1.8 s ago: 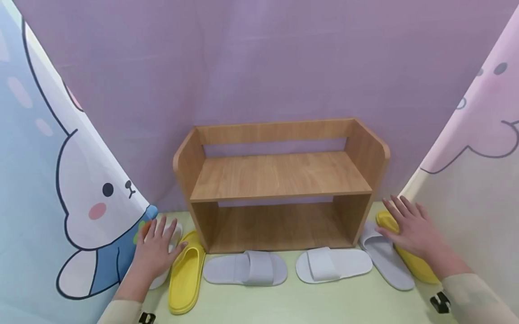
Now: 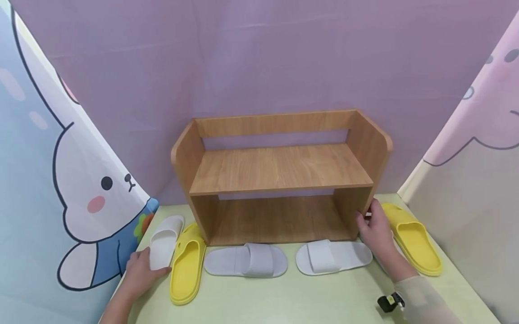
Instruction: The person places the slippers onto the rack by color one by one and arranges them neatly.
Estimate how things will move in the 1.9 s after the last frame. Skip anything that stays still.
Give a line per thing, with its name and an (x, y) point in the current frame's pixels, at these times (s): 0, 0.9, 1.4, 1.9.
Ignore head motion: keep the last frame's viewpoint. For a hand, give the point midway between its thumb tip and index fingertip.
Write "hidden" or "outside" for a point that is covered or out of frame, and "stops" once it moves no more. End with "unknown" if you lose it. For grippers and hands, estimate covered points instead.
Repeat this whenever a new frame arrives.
white slipper: (164, 245) (166, 238) (165, 235) (165, 229)
left hand: (157, 259) (153, 251) (152, 246) (154, 240)

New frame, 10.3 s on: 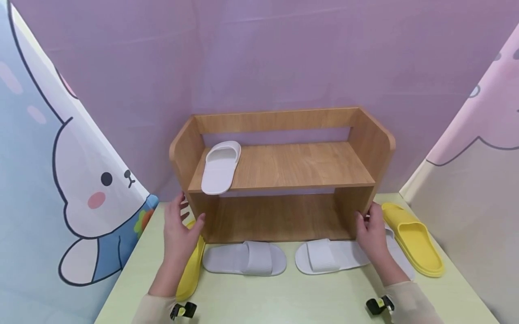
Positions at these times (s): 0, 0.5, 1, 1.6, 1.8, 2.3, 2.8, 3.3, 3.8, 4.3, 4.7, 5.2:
right hand: (359, 207) (359, 207) (359, 207) (358, 217) (359, 223) (354, 240) (343, 254) (342, 257) (343, 259) (342, 261) (343, 262) (343, 266)

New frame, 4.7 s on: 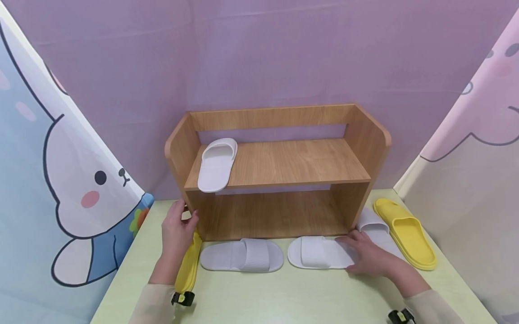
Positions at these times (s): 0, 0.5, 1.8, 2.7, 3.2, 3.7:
white slipper: (326, 253) (322, 255) (313, 227) (293, 176) (277, 159) (267, 152)
right hand: (339, 258) (339, 261) (335, 235) (312, 189) (290, 168) (278, 162)

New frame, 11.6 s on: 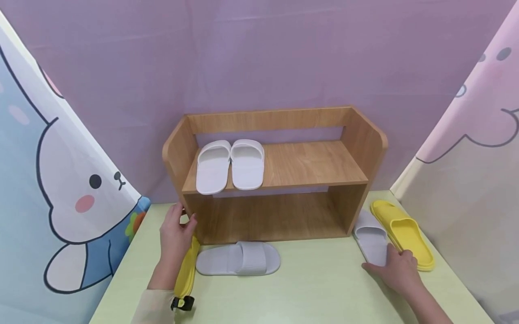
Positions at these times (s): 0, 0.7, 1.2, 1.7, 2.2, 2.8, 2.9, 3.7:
gray slipper: (372, 240) (381, 225) (388, 210) (399, 192) (411, 173) (415, 160) (416, 158) (400, 152)
right hand: (377, 257) (384, 242) (389, 229) (398, 214) (408, 196) (413, 184) (413, 183) (402, 177)

